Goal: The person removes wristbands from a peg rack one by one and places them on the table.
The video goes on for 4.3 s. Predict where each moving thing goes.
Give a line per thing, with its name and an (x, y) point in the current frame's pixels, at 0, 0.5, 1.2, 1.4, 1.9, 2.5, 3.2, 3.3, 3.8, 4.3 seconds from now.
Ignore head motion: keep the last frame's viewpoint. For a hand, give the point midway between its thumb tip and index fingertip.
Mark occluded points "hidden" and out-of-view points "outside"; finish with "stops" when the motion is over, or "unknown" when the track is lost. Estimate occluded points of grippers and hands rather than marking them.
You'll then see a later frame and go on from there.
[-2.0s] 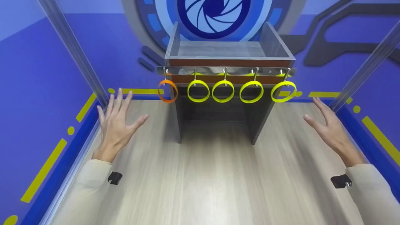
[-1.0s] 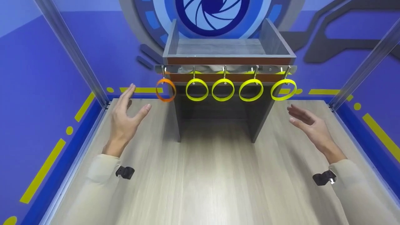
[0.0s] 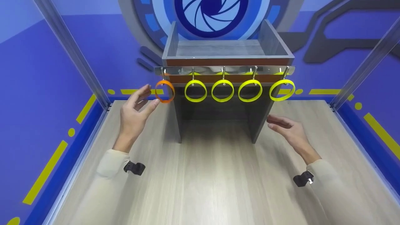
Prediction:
orange wristband: (165, 91) (165, 91) (164, 92) (166, 92) (167, 92) (166, 88) (152, 87) (149, 87) (142, 98) (148, 115)
left hand: (157, 96) (160, 96) (159, 95) (160, 95) (162, 95) (161, 90) (145, 90) (143, 91) (135, 102) (143, 118)
right hand: (271, 123) (265, 126) stops

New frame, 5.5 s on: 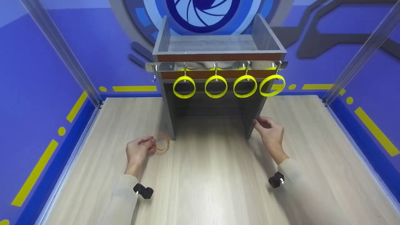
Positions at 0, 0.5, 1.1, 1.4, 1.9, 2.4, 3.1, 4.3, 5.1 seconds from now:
yellow wristband: (184, 87) (184, 87) (184, 87) (184, 87) (184, 87) (184, 87) (185, 87) (182, 82) (165, 89)
left hand: (157, 141) (156, 145) (158, 144) (157, 139) (162, 125) (171, 111) (179, 97) (174, 88) (156, 96)

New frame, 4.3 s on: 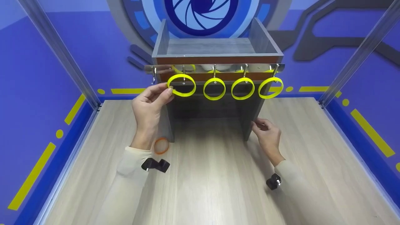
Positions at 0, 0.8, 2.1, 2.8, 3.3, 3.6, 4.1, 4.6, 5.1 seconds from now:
yellow wristband: (181, 85) (164, 91) (140, 118) (145, 129) (149, 134) (148, 137) (145, 144) stops
left hand: (173, 90) (155, 99) (134, 124) (140, 134) (144, 139) (144, 142) (141, 149) stops

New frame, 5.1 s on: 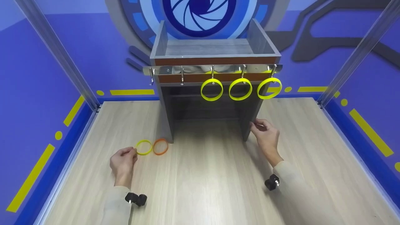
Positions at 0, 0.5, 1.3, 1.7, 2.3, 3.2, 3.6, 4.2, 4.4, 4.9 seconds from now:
left hand: (138, 151) (142, 140) (157, 126) (167, 122) (179, 116) (193, 106) (199, 102) (204, 100) (205, 99) (207, 97)

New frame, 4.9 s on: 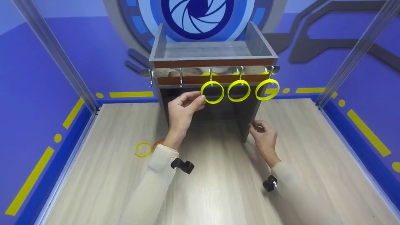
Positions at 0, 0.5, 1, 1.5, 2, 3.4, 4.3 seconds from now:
yellow wristband: (212, 92) (212, 90) (203, 96) (189, 106) (178, 116) (140, 138) (126, 149)
left hand: (206, 99) (204, 96) (195, 101) (182, 111) (172, 122) (135, 144) (123, 154)

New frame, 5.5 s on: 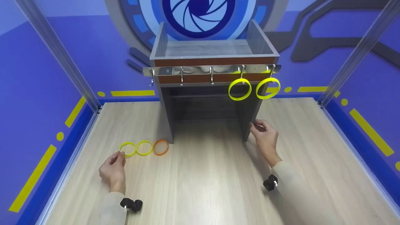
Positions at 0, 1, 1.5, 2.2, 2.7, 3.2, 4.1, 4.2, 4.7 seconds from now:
left hand: (125, 154) (139, 144) (149, 137) (167, 126) (184, 118) (196, 111) (212, 102) (213, 102) (222, 99)

